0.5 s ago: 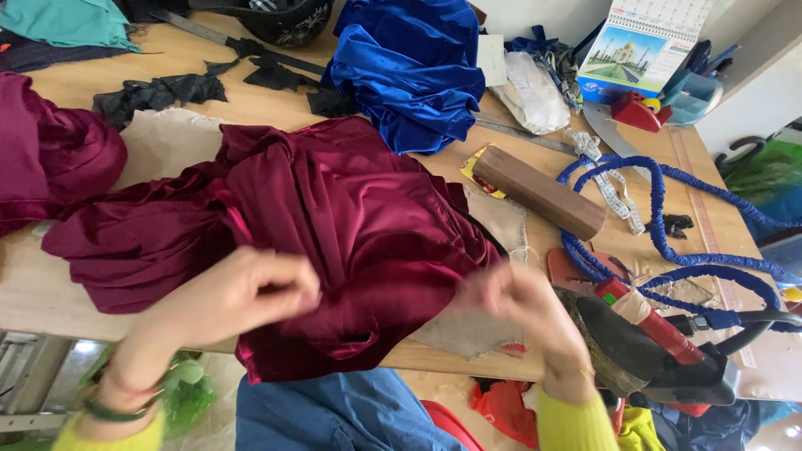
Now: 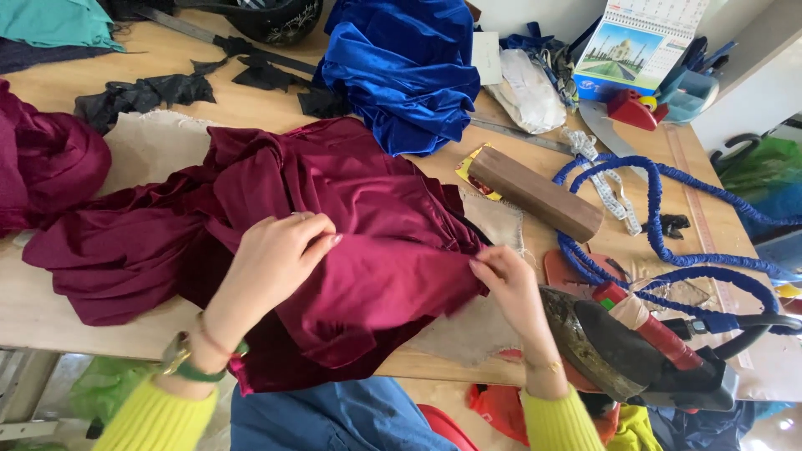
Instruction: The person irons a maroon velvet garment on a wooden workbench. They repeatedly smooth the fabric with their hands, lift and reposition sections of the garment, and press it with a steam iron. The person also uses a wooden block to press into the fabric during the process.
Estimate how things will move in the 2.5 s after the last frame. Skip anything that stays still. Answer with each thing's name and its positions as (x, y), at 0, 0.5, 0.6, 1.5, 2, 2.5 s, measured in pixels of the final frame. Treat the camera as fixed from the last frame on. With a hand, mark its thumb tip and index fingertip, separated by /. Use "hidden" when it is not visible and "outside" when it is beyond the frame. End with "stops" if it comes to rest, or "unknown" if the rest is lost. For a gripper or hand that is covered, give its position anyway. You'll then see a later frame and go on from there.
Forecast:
maroon velvet garment: (301, 244) (294, 242) (294, 240) (293, 237) (285, 244) (275, 245)
left hand: (333, 242)/(329, 246) (359, 239)/(354, 235) (391, 274)/(391, 247) (432, 323)/(446, 261) (405, 317)/(393, 245) (334, 316)/(319, 243)
right hand: (470, 268)/(474, 261) (453, 247)/(454, 233) (437, 262)/(433, 241) (481, 292)/(484, 289) (425, 296)/(441, 249) (603, 313)/(618, 288)

